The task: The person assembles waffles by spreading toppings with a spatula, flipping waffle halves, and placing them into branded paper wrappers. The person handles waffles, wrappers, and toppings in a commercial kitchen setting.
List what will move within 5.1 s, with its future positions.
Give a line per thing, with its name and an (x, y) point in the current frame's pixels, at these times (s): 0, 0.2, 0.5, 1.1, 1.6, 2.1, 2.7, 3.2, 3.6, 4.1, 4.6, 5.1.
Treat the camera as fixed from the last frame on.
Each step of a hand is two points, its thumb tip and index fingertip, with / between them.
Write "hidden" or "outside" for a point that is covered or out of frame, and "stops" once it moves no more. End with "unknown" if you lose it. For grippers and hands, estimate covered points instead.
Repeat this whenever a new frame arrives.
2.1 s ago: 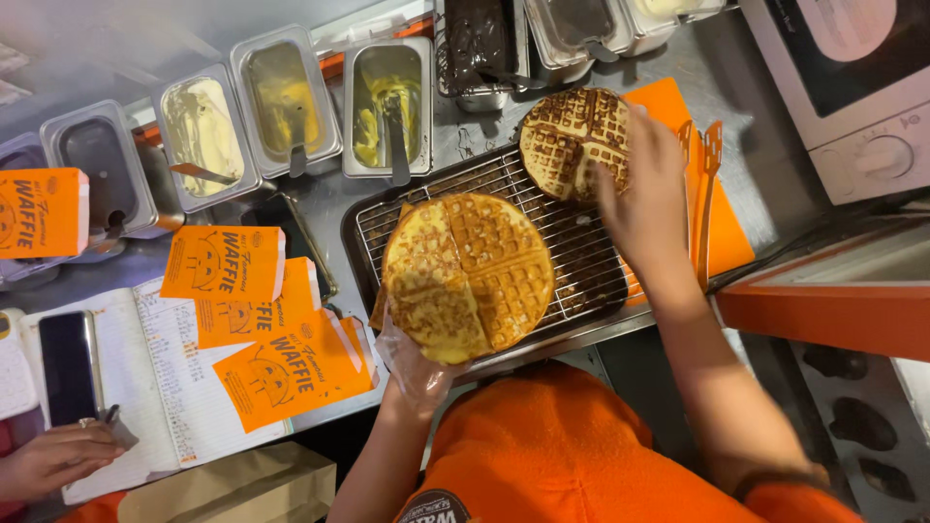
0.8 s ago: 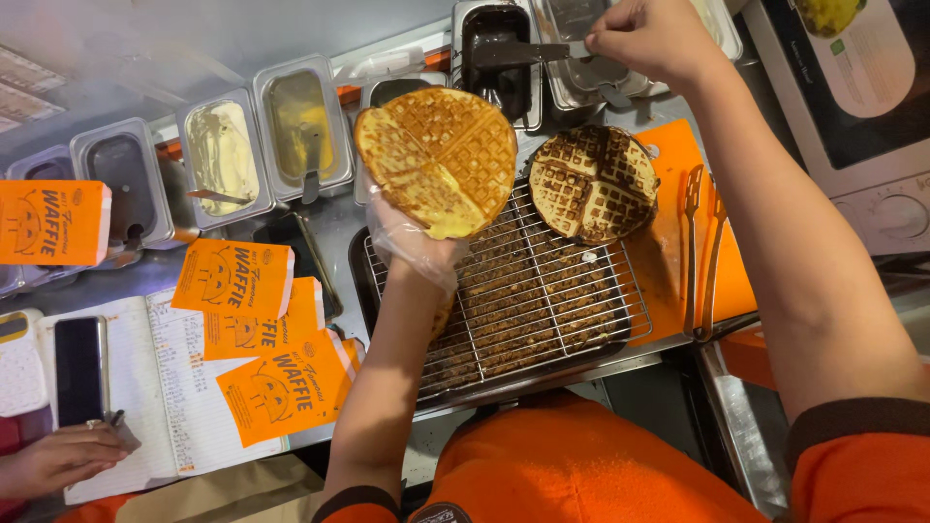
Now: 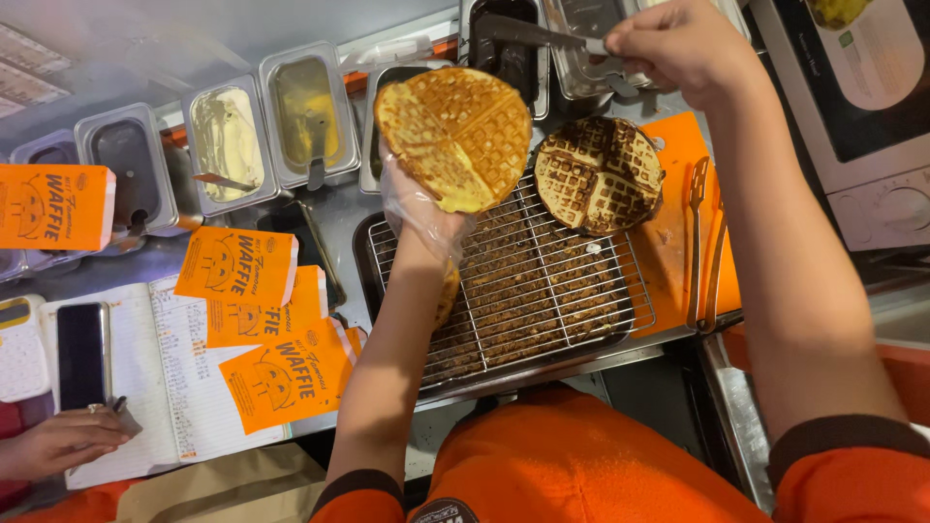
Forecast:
golden round waffle: (453, 138) (478, 158) (472, 216) (525, 288) (530, 280) stops
chocolate spreading spatula: (545, 36) (544, 102) (542, 201) (589, 338) (581, 319) (590, 300) (574, 323) (581, 313) (607, 330) (596, 269) (553, 336) (573, 342)
left hand: (381, 137)/(432, 117) (397, 142)/(448, 124) (383, 172)/(449, 158) (482, 200)/(508, 204) (522, 351)/(536, 342) (517, 354)/(534, 339) (518, 348)/(531, 335) (515, 344)/(529, 329) (518, 343)/(532, 329) (515, 347)/(530, 330) (512, 340)/(522, 331) (510, 345)/(518, 331)
right hand: (610, 43)/(607, 52) (601, 115)/(600, 113) (618, 239)/(608, 220) (626, 372)/(627, 350) (623, 366)/(615, 346) (623, 348)/(615, 325) (610, 362)/(605, 340) (625, 357)/(620, 335) (658, 387)/(643, 355) (626, 318)/(615, 297) (592, 388)/(581, 359) (613, 372)/(603, 383)

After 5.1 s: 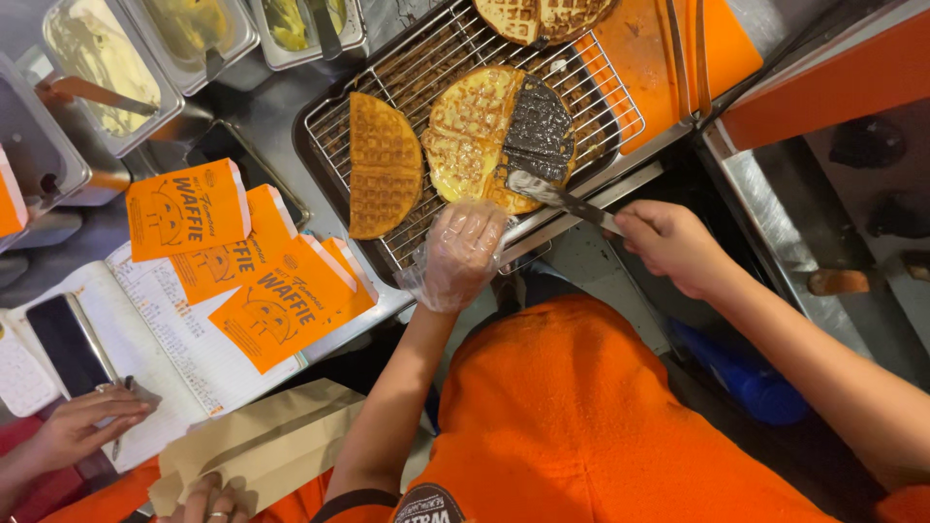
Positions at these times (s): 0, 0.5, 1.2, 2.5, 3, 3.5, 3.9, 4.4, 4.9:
chocolate spreading spatula: (570, 203) (597, 199) (532, 203) hidden hidden hidden (531, 203) (538, 189) (533, 225)
left hand: (499, 226)/(502, 208) (493, 219)/(500, 203) (472, 205)/(469, 186) (475, 200)/(473, 188) (471, 205)/(468, 187) (468, 205)/(466, 186) (459, 205)/(462, 186) stops
right hand: (620, 222)/(612, 237) (652, 217)/(638, 234) (585, 266)/(575, 230) outside unknown

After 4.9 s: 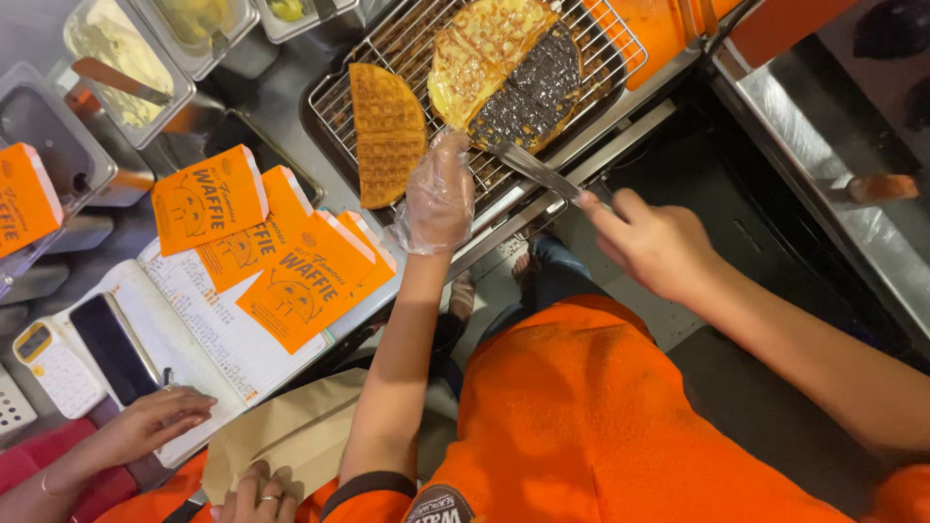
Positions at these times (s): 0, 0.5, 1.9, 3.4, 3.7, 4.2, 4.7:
golden round waffle: (504, 74) (504, 74) (530, 93) (486, 110) (452, 109) (470, 108) (470, 108)
chocolate spreading spatula: (541, 173) (573, 178) (610, 161) outside stops
metal slotted tongs: (696, 15) (696, 15) (696, 15) (696, 15) (696, 15) (696, 15) outside
left hand: (461, 161)/(463, 137) (461, 163)/(463, 136) outside/(494, 20) (523, 83)/(485, 19) (531, 105)/(486, 28) (483, 188)/(467, 147) (462, 200)/(453, 175)
right hand: (602, 237)/(584, 197) (624, 239)/(609, 201) (672, 224)/(661, 191) outside outside unknown

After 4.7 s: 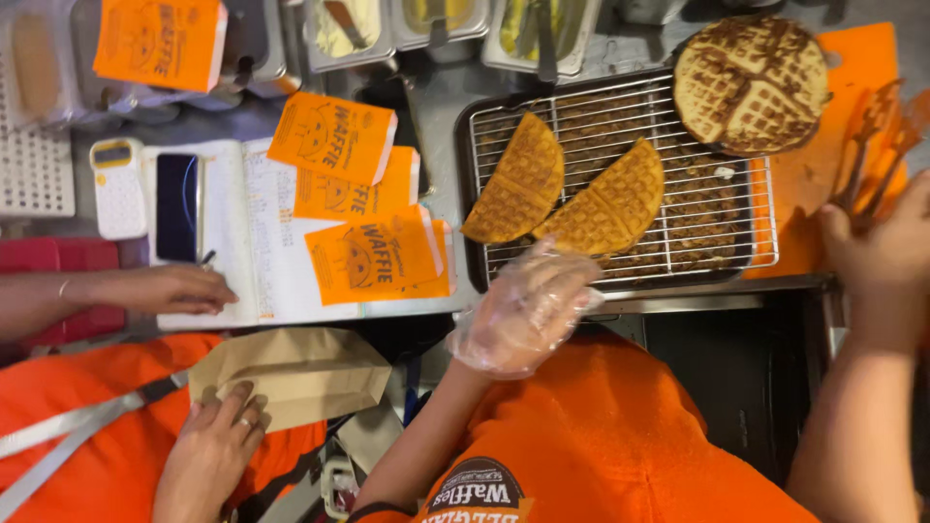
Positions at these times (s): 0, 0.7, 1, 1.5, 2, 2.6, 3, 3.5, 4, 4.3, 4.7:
golden round waffle: (607, 202) (607, 202) (607, 202) (600, 216) (553, 216) (554, 204) stops
dark-browned round waffle: (750, 84) (766, 94) (784, 103) (789, 140) (783, 151) (737, 139) (721, 162) (726, 154) stops
metal slotted tongs: (876, 160) (817, 182) (808, 180) (802, 212) (792, 215) (754, 288) (812, 282) (830, 272) (796, 306) (833, 231) (827, 246)
folded golden waffle: (520, 182) (520, 182) (520, 182) (520, 182) (507, 185) (643, 144) stops
left hand: (584, 291)/(590, 269) (745, 86)/(709, 42) (733, 112)/(726, 70) (666, 196)/(616, 145) (658, 175)/(624, 89) (782, 137)/(794, 77) (743, 197)/(793, 155) (757, 191)/(780, 108) (756, 178)/(775, 107) (757, 175)/(778, 105) (759, 171)/(779, 101)
right hand: (838, 213)/(900, 191) (807, 211)/(785, 212) (809, 224)/(793, 215) (801, 264)/(805, 242) (800, 273)/(797, 252) (794, 332)/(799, 296) (837, 338)/(844, 303) (863, 339)/(881, 309) (823, 356)/(837, 319) (835, 298)/(852, 268) (811, 315)/(829, 282)

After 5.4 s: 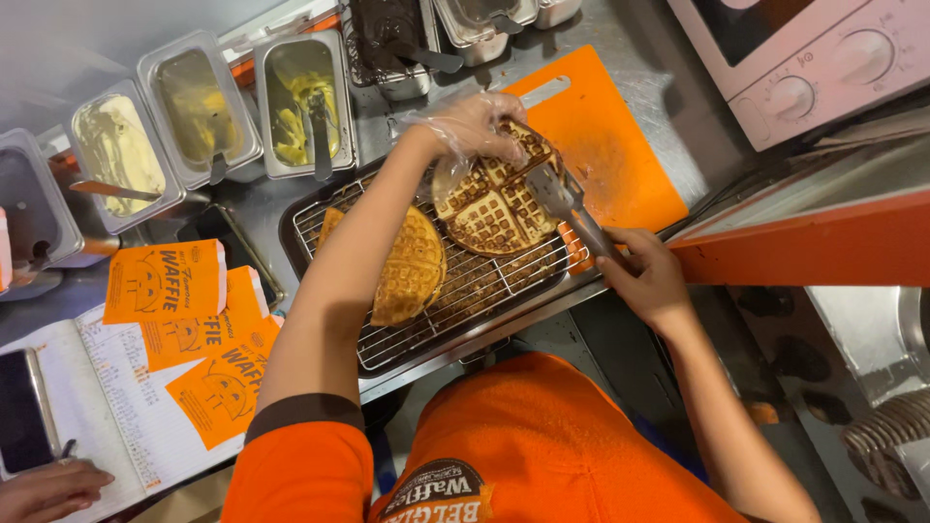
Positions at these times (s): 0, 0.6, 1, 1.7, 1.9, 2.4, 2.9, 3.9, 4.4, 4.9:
dark-browned round waffle: (500, 186) (507, 201) (444, 231) (253, 358) (168, 334) (37, 311) (11, 358) (449, 186) (495, 181) (495, 181)
metal slotted tongs: (578, 218) (584, 213) (602, 168) hidden hidden hidden hidden (624, 125) stops
cream spreading spatula: (115, 190) (115, 190) (115, 190) (128, 179) (132, 176) (142, 168) (198, 184) (592, 179) (555, 198) (556, 167)
left hand: (520, 162)/(522, 134) (419, 150)/(481, 166) (377, 236)/(434, 213) (272, 452)/(257, 430) outside (32, 374)/(51, 334) outside/(7, 337) (381, 122)/(451, 136) (467, 172)/(457, 131) (490, 151)/(492, 110)
right hand: (600, 259)/(601, 232) (600, 266)/(599, 240) (586, 249)/(596, 223) (91, 248)/(80, 238) (110, 222)/(119, 220) (87, 171)/(73, 170) (125, 184)/(126, 183) (599, 223)/(593, 213) (587, 229)/(573, 203) (595, 195)/(580, 171)

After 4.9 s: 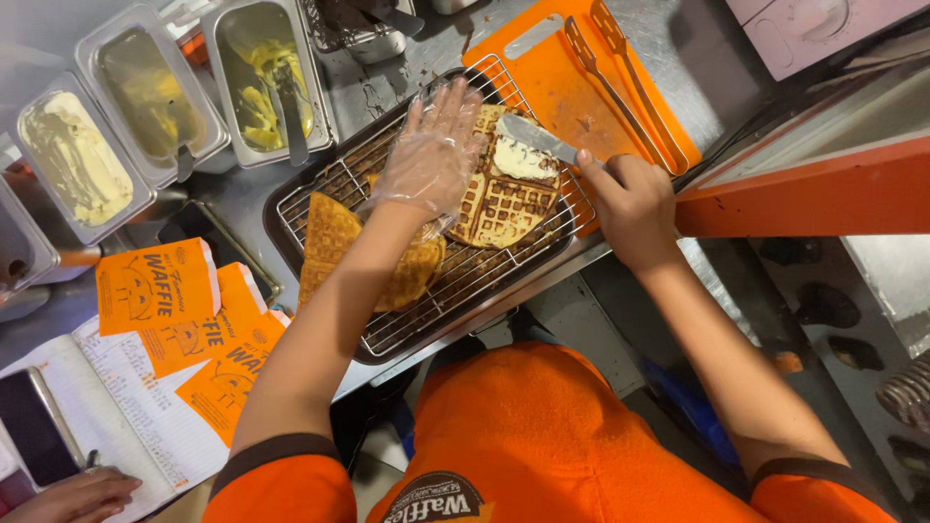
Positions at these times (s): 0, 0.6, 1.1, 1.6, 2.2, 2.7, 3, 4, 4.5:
cream spreading spatula: (552, 145) (558, 163) (544, 204) (529, 224) (571, 178) (535, 233) (518, 207) (533, 190) (98, 228)
left hand: (477, 142)/(475, 92) (474, 139)/(472, 91) (474, 141)/(474, 91) (475, 143)/(476, 94) (471, 138)/(470, 92) (467, 140)/(465, 92) (470, 141)/(468, 93) (430, 163)/(422, 150) (104, 278)/(105, 266)
right hand: (599, 181)/(581, 158) (603, 209)/(592, 191) (591, 222)/(580, 206) (586, 252)/(565, 231) (619, 226)/(596, 199) (588, 251)/(570, 233) (566, 229)/(547, 212) (583, 231)/(566, 223) (107, 195)/(107, 191)

